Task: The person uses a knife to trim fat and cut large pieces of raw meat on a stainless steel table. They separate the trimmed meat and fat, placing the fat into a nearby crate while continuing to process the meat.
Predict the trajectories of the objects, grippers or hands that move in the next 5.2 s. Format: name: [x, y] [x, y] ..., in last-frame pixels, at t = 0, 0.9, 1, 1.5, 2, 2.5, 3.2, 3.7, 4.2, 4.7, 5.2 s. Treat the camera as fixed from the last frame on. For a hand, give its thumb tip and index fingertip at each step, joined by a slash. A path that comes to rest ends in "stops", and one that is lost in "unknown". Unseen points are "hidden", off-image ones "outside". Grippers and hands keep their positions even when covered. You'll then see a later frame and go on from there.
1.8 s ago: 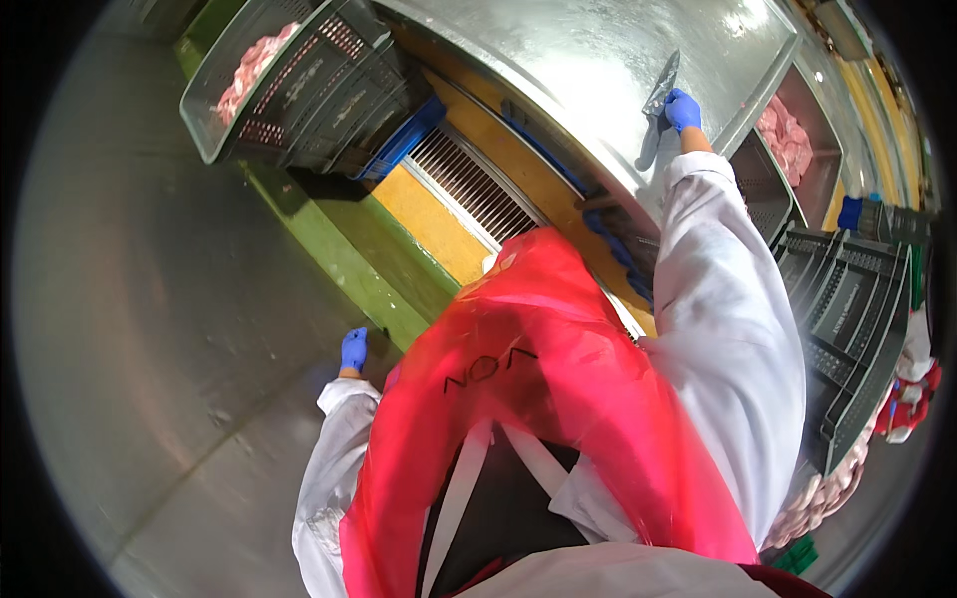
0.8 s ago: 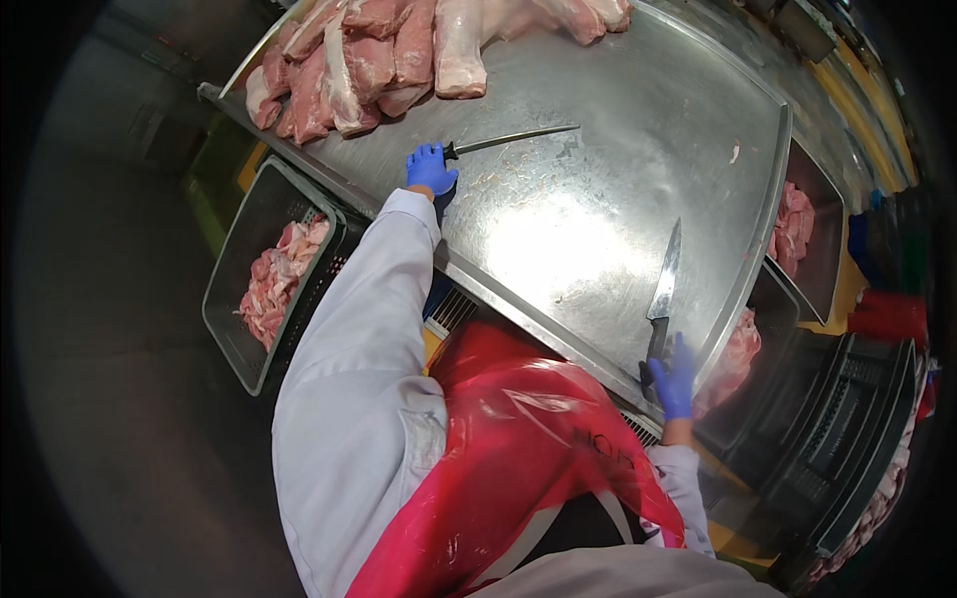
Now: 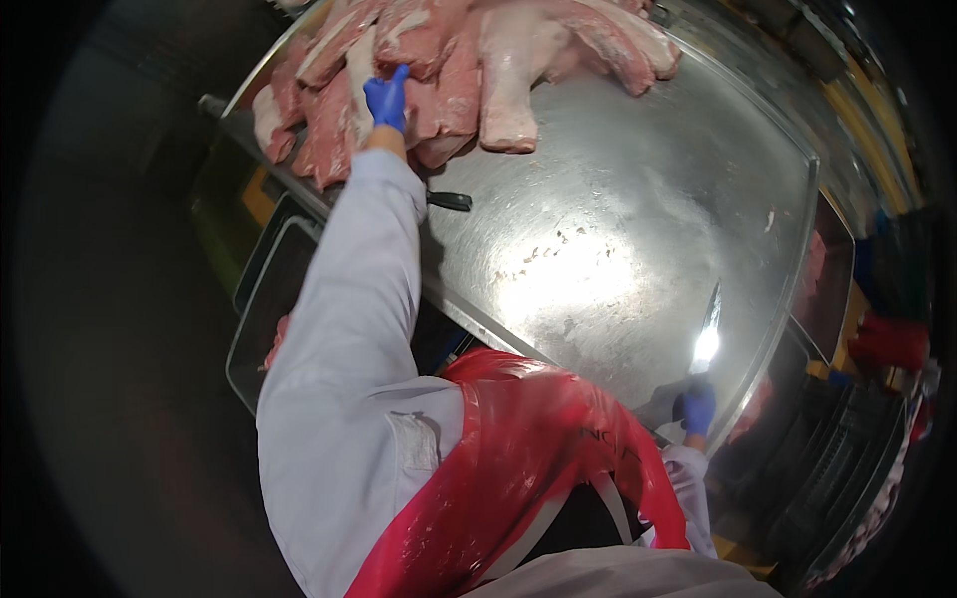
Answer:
large black-handled knife: [704, 347] [710, 412] [711, 424] [737, 310] [712, 282] [671, 326] [685, 296] [611, 347] [648, 318] [731, 285] [688, 307]
long pork loin: [420, 28] [552, 158] [554, 222] [665, 317] [688, 312] [696, 310] [696, 313] [685, 309] [685, 309] [682, 301] [673, 342]
narrow strip of meat trimming: hidden hidden hidden hidden hidden hidden hidden [632, 273] [336, 245] hidden hidden
left hand: [403, 70]/[391, 73] [511, 231]/[517, 217] [499, 217]/[480, 194] [651, 313]/[651, 266] [601, 319]/[606, 276] [589, 219]/[588, 201] [673, 286]/[663, 275] [667, 247]/[661, 254] [271, 250]/[271, 223] [567, 348]/[550, 327] [604, 280]/[598, 277]
right hand: [688, 395]/[696, 390] [658, 453]/[668, 447] [663, 455]/[670, 453] [712, 331]/[713, 328] [704, 297]/[717, 281] [659, 341]/[680, 325] [670, 301]/[695, 288] [609, 355]/[632, 328] [641, 319]/[660, 284] [728, 277]/[743, 248] [678, 321]/[697, 285]

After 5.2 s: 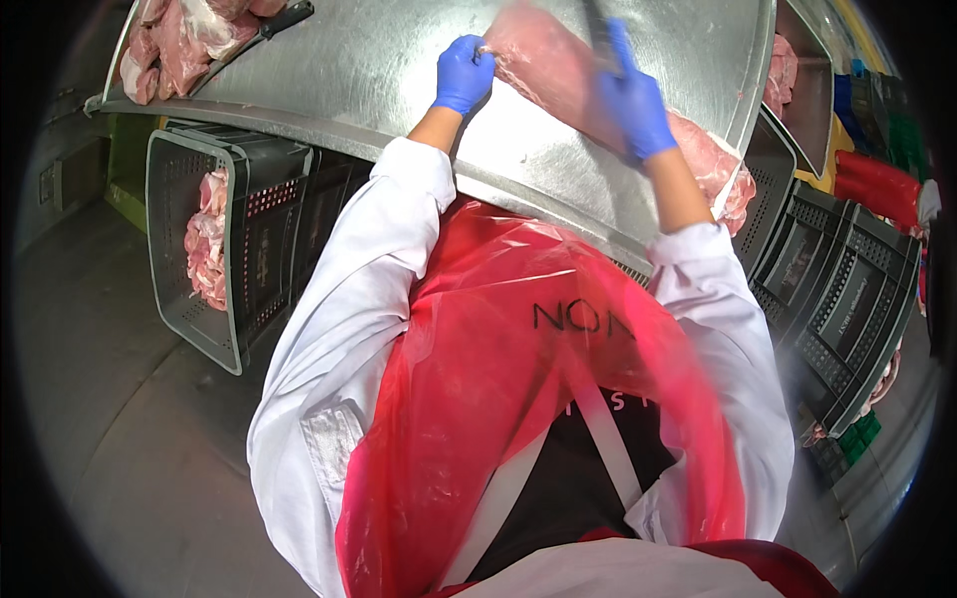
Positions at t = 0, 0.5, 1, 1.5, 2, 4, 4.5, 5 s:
large black-handled knife: [603, 42] [490, 40] [573, 76] [610, 178] [710, 185] [714, 109] [700, 56] [703, 49]
long pork loin: [606, 108] [602, 105] [602, 105] [602, 105] [602, 105] [614, 151] [605, 143] [607, 135]
small meat trimming: hidden [491, 53] [482, 62] [423, 64] [173, 238] hidden hidden hidden
left hand: [491, 49]/[483, 48] [489, 54]/[486, 56] [487, 64]/[466, 66] [401, 59]/[400, 62] [163, 220]/[145, 224] [658, 56]/[650, 65] [646, 46]/[640, 51] [669, 49]/[658, 58]
right hand: [600, 73]/[615, 25] [535, 81]/[515, 41] [593, 121]/[585, 72] [644, 207]/[623, 160] [683, 217]/[723, 197] [699, 138]/[738, 127] [681, 66]/[717, 55] [689, 65]/[724, 56]

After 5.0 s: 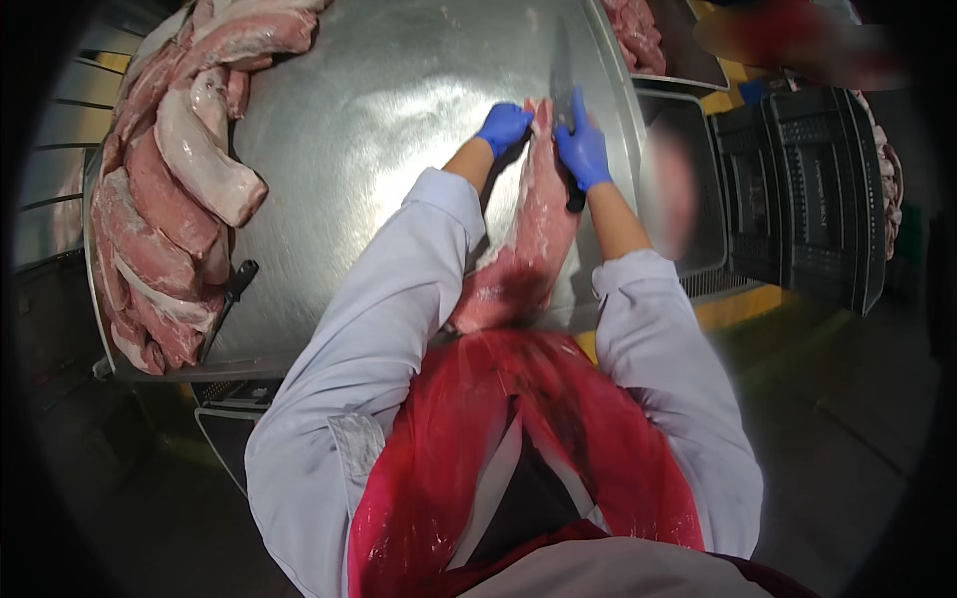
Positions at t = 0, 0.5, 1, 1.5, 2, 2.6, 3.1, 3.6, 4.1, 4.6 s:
large black-handled knife: [564, 102] [561, 143] [561, 187] [553, 229] [582, 298] [558, 165] [545, 169] [532, 222] [541, 283] [524, 282]
thin fatty meat trimming: hidden [550, 110] [579, 101] [540, 148] [526, 177] [515, 201] [505, 220] [491, 217] [478, 221] [480, 235]
left hand: [540, 117]/[537, 131] [555, 111]/[545, 118] [583, 96]/[569, 105] [606, 82]/[583, 101] [455, 53]/[450, 67] [516, 170]/[511, 173] [520, 200]/[511, 202] [521, 190]/[515, 202] [521, 188]/[512, 197] [523, 193]/[519, 202]
right hand: [563, 127]/[584, 93] [568, 163]/[567, 126] [568, 205]/[566, 168] [558, 245]/[559, 199] [580, 338]/[597, 286] [558, 192]/[579, 149] [548, 197]/[562, 153] [540, 259]/[542, 212] [550, 302]/[549, 253] [535, 324]/[541, 278]

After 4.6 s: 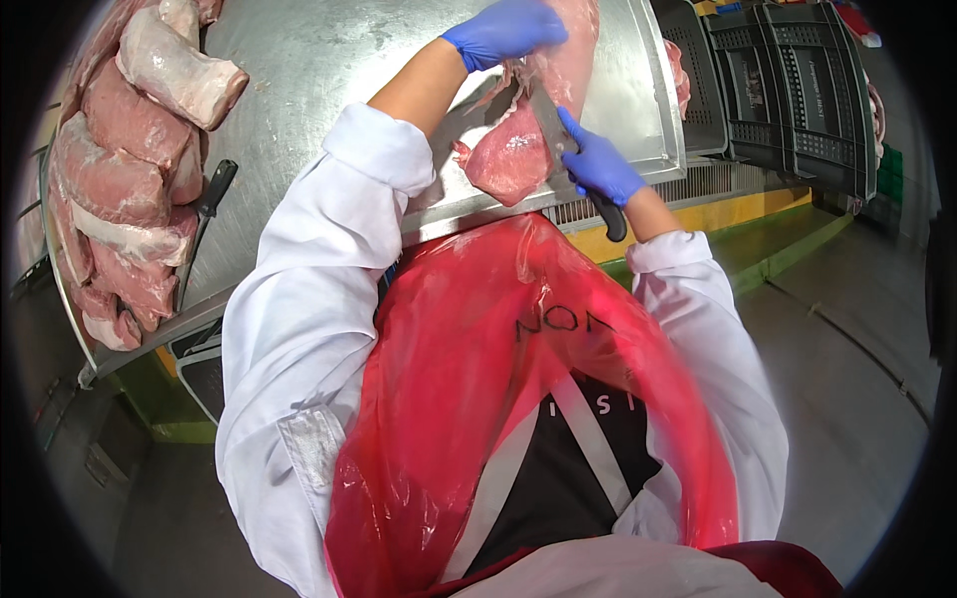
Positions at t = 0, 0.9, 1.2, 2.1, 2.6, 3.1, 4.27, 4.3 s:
large black-handled knife: [555, 132] [541, 95] [542, 123] [636, 79] [674, 106] [572, 51] [530, 160] [533, 164]
long pork loin: [544, 102] [544, 102] [544, 102] [544, 102] [436, 30] [505, 50] [522, 68] [522, 68]
left hand: [559, 29]/[554, 40] [523, 83]/[513, 96] [532, 90]/[521, 93] [367, 249]/[321, 242] [435, 91]/[377, 100] [431, 37]/[419, 29] [455, 76]/[446, 80] [454, 75]/[445, 80]
right hand: [573, 173]/[571, 129] [549, 121]/[557, 83] [553, 147]/[549, 104] [640, 100]/[646, 65] [672, 135]/[681, 102] [576, 74]/[577, 37] [532, 159]/[501, 120] [534, 162]/[503, 122]

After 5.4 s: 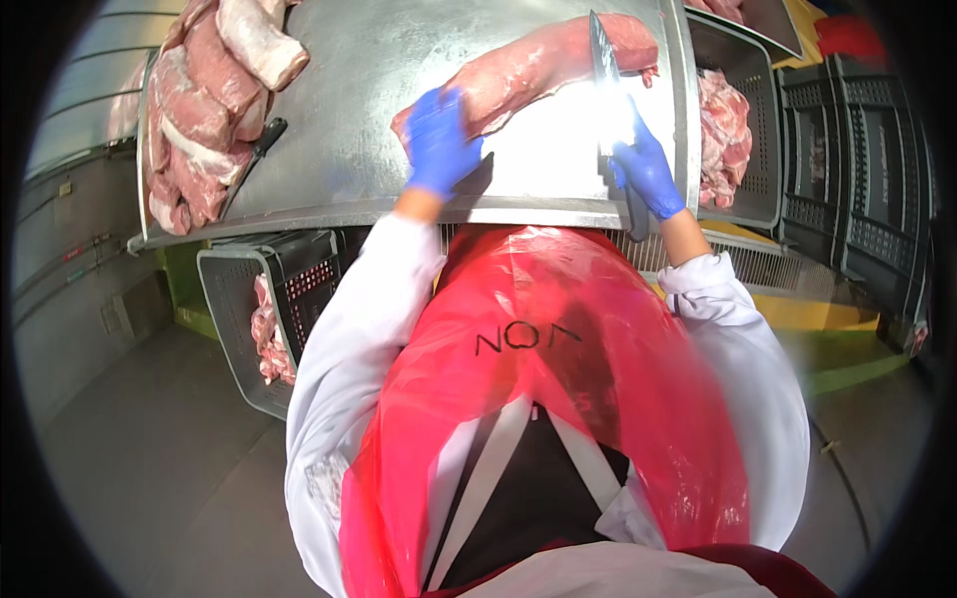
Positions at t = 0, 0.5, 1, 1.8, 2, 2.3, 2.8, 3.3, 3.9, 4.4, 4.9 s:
large black-handled knife: [612, 105] [690, 211] [695, 205] [682, 128] [673, 136] [635, 56] [605, 49] [571, 80] [539, 96] [508, 92] [470, 121]
long pork loin: [520, 72] [482, 32] [507, 41] [552, 76] [539, 70] [533, 74] [535, 78] [477, 88] stops
long strip of fat and meat: hidden hidden hidden hidden hidden hidden hidden [614, 39] [583, 28] [559, 21] [537, 10]
left hand: [461, 137]/[436, 98] [457, 15]/outside [536, 53]/[506, 1] [589, 37]/[576, 29] [577, 26]/[565, 22] [579, 34]/[572, 41] [583, 25]/[569, 25] [633, 39]/[624, 38] [650, 21]/[640, 20] outside outside
right hand: [616, 148]/[629, 100] [678, 248]/[701, 211] [681, 244]/[704, 212] [669, 147]/[690, 115] [653, 140]/[677, 110] [617, 62]/[640, 34] [586, 66]/[597, 38] [559, 100]/[558, 91] [537, 90]/[540, 69] [508, 110]/[513, 78] [463, 126]/[466, 107]

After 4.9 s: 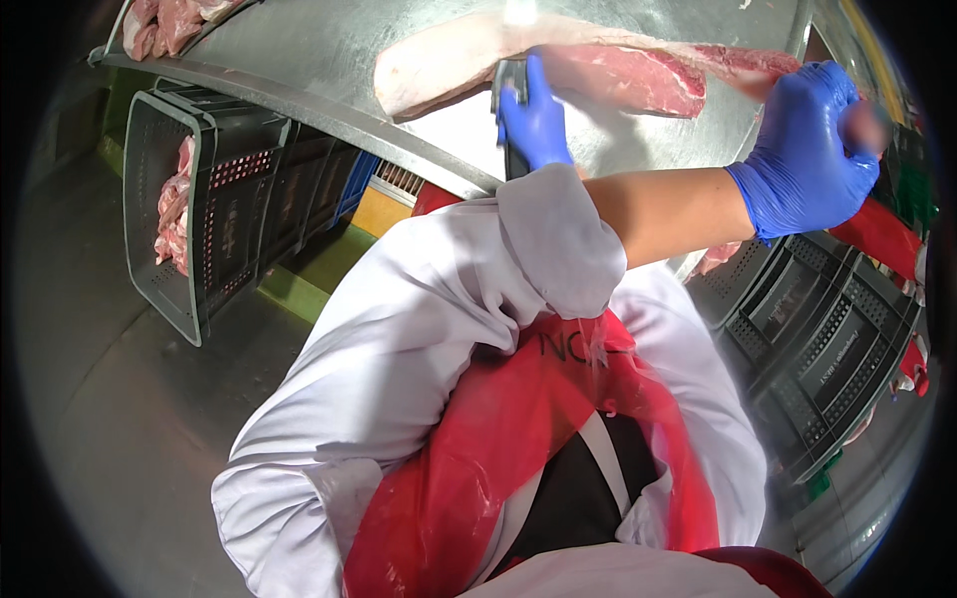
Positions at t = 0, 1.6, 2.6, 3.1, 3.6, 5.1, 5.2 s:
large black-handled knife: [513, 82] outside [469, 95] [521, 11] [801, 187] [647, 235] [685, 245]
long pork loin: [541, 60] [541, 60] [541, 60] [541, 60] [541, 60] [572, 64] [582, 69]
small pink meat scrap: hidden hidden [411, 57] [129, 182] hidden hidden hidden
thin pale fat scrap: hidden hidden [464, 60] [464, 60] [737, 271] hidden hidden
right hand: [503, 85]/[516, 65] [489, 46]/[476, 2] [491, 125]/[477, 80] [525, 48]/[542, 7] [770, 197]/[819, 183] [623, 253]/[665, 233] [665, 255]/[702, 245]

